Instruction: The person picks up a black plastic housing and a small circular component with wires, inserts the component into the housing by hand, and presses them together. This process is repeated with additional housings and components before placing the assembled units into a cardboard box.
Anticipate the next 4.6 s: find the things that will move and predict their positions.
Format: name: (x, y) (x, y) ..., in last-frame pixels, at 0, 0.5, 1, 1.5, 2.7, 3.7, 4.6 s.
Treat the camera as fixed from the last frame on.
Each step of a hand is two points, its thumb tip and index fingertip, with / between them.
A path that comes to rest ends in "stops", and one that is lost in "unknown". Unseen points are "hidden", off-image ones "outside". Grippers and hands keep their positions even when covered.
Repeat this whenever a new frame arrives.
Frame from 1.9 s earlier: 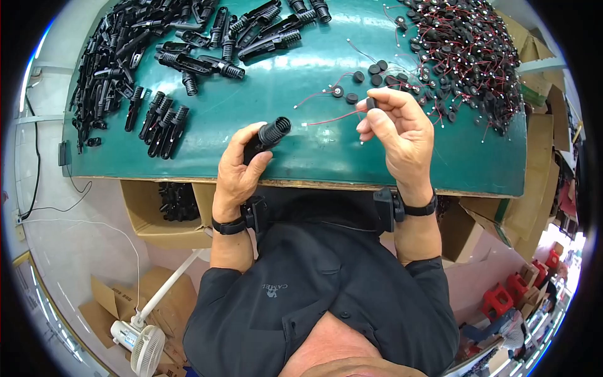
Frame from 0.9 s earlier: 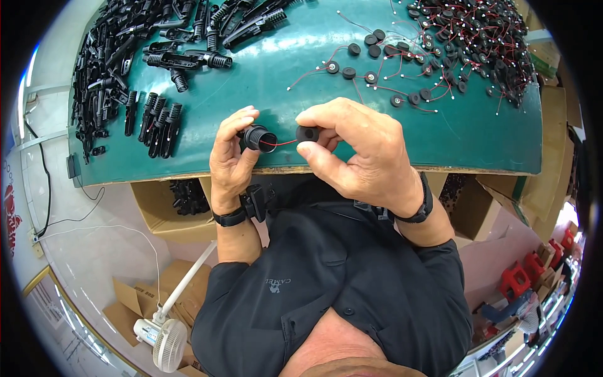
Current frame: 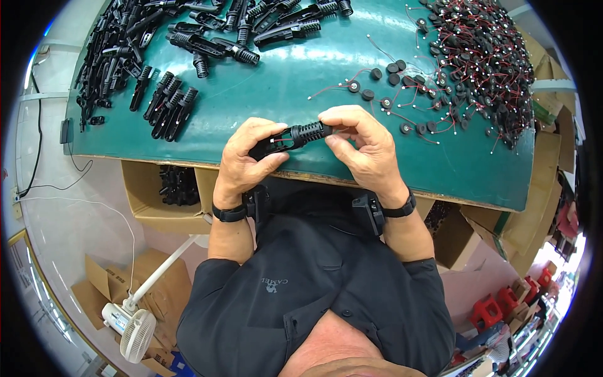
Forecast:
black ribbed plastic housing: (286, 139) (288, 138) (286, 131) (236, 129) (188, 120) stops
black ribbed plastic housing: (236, 51) (236, 51) (236, 51) (236, 51) (236, 46) (270, 126) (278, 117)
black disc with red wires: (327, 128) (322, 128) (317, 117) hidden hidden hidden hidden
black disc with red wires: (353, 86) (353, 86) (353, 86) (353, 86) (353, 86) (353, 86) (322, 132)
left hand: (285, 157)/(283, 125) (284, 158)/(284, 127) (286, 150)/(280, 122) (234, 141)/(239, 118) (202, 125)/(174, 112) (292, 133)/(264, 112) (287, 130)/(262, 91)
right hand: (332, 138)/(324, 117) (325, 140)/(318, 119) (309, 149)/(319, 105) (319, 155)/(321, 121) (251, 61)/(254, 45) (335, 119)/(341, 100) (318, 130)/(311, 118)

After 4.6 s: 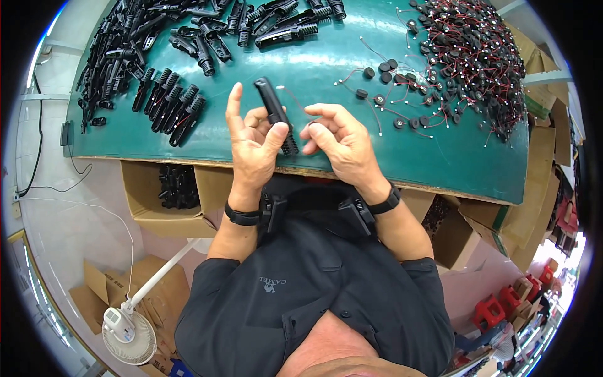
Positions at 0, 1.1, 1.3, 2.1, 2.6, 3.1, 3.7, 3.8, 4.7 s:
black ribbed plastic housing: (276, 115) (280, 122) (266, 125) (276, 126) (285, 129) (291, 131) stops
black disc with red wires: (318, 128) (338, 114) (355, 126) (324, 150) (326, 139) (333, 131) (328, 129) stops
left hand: (285, 127)/(261, 91) (281, 124)/(277, 97) (282, 129)/(270, 102) (282, 134)/(275, 107) (287, 137)/(281, 109) (290, 143)/(285, 112) (294, 145)/(281, 123) stops
right hand: (315, 126)/(307, 116) (334, 118)/(332, 103) (345, 135)/(354, 115) (319, 156)/(324, 141) (322, 148)/(326, 131) (328, 136)/(328, 118) (330, 136)/(326, 120) (329, 137)/(325, 121) (323, 141)/(324, 124)

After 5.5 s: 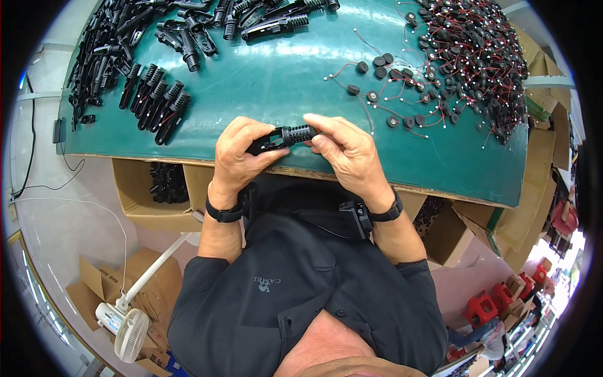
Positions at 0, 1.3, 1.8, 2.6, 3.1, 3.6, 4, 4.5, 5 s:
black ribbed plastic housing: (282, 139) (281, 150) (280, 150) (221, 114) (186, 110) (182, 104) (181, 112) stops
black ribbed plastic housing: (189, 51) (189, 51) (189, 51) (189, 51) (189, 51) (222, 62) (262, 111) (271, 122) (261, 124)
black disc with red wires: (313, 132) (315, 146) (314, 150) hidden hidden hidden hidden hidden hidden
left hand: (282, 150)/(271, 129) (287, 166)/(275, 140) (285, 167)/(275, 140) (210, 128)/(212, 114) (190, 116)/(169, 105) (188, 111)/(165, 100) (239, 135)/(222, 111) (273, 135)/(268, 108) (269, 137)/(257, 110)
right hand: (316, 137)/(308, 118) (316, 155)/(311, 133) (314, 154)/(302, 138) (304, 158)/(300, 143) (213, 84)/(205, 67) (245, 84)/(238, 79) (293, 126)/(292, 113) (351, 97)/(355, 85) (346, 99)/(347, 85)

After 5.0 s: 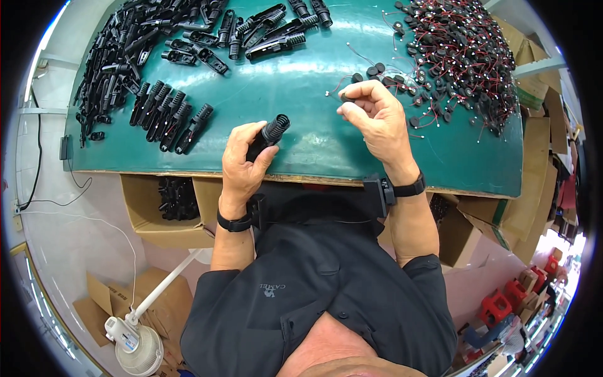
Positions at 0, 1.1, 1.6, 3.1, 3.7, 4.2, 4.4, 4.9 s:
black ribbed plastic housing: (268, 137) (264, 146) (264, 146) (281, 145) (281, 149) (282, 149) (281, 148) (284, 140)
black disc with red wires: (350, 99) (300, 138) (292, 140) (313, 133) (314, 136) (315, 136) (313, 134) (310, 125)
left hand: (275, 148)/(263, 124) (269, 156)/(259, 131) (267, 159)/(258, 133) (282, 159)/(278, 132) (284, 163)/(279, 136) (283, 165)/(280, 137) (284, 165)/(279, 136) (287, 157)/(278, 129)
right hand: (344, 108)/(344, 95) (298, 150)/(298, 137) (293, 157)/(293, 143) (313, 144)/(310, 127) (319, 146)/(312, 132) (318, 147)/(312, 129) (316, 146)/(311, 128) (310, 151)/(309, 116)

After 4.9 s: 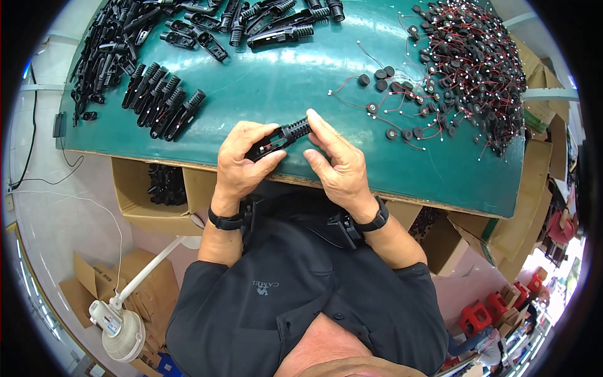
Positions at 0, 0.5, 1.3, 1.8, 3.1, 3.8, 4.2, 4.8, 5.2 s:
black ribbed plastic housing: (280, 139) (244, 127) (197, 118) (204, 121) hidden hidden hidden hidden hidden
black ribbed plastic housing: (211, 45) (211, 45) (211, 45) (216, 59) (262, 130) (265, 134) (255, 141) (260, 149) (264, 150)
black disc with red wires: (372, 108) (372, 108) (372, 108) (372, 108) (374, 111) (340, 128) (337, 185) (309, 178) (306, 166)
left hand: (281, 155)/(276, 126) (238, 133)/(247, 116) (203, 127)/(184, 111) (212, 131)/(195, 117) (275, 140)/(252, 114) (277, 146)/(258, 121) (270, 151)/(251, 124) (269, 156)/(257, 131) (272, 158)/(262, 132)
right hand: (307, 152)/(310, 115) (313, 158)/(316, 126) (256, 119)/(252, 97) (238, 70)/(244, 58) (370, 112)/(374, 104) (338, 136)/(336, 119) (334, 191)/(326, 163) (310, 189)/(298, 166) (306, 177)/(298, 159)

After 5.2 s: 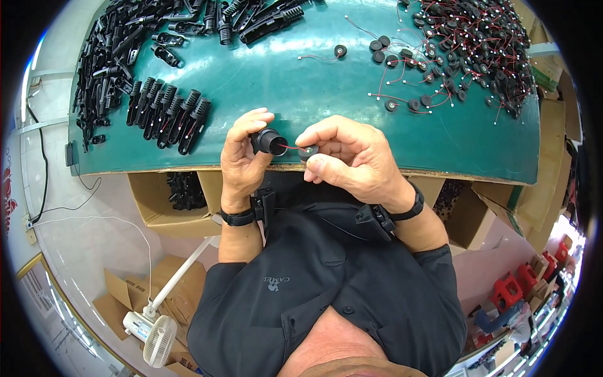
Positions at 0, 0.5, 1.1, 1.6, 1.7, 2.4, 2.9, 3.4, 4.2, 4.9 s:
black ribbed plastic housing: (267, 141) (285, 134) (293, 135) (292, 136) (292, 136) (293, 137) (293, 137) (293, 138) (298, 142) (293, 137)
black disc with red wires: (308, 152) (324, 124) (329, 122) (327, 122) (328, 122) (332, 121) (329, 123) (330, 125) (333, 131) (327, 124)
left hand: (278, 149)/(262, 124) (290, 146)/(280, 118) (293, 147)/(288, 121) (293, 149)/(288, 122) (293, 149)/(288, 122) (294, 151)/(288, 124) (294, 152)/(288, 124) (296, 152)/(291, 124) (296, 154)/(293, 129) (295, 152)/(290, 123)
right hand: (310, 163)/(299, 145) (322, 130)/(322, 112) (335, 131)/(324, 111) (333, 131)/(321, 109) (334, 132)/(322, 111) (335, 133)/(330, 112) (334, 133)/(327, 114) (337, 132)/(331, 115) (334, 133)/(328, 127) (329, 136)/(328, 110)

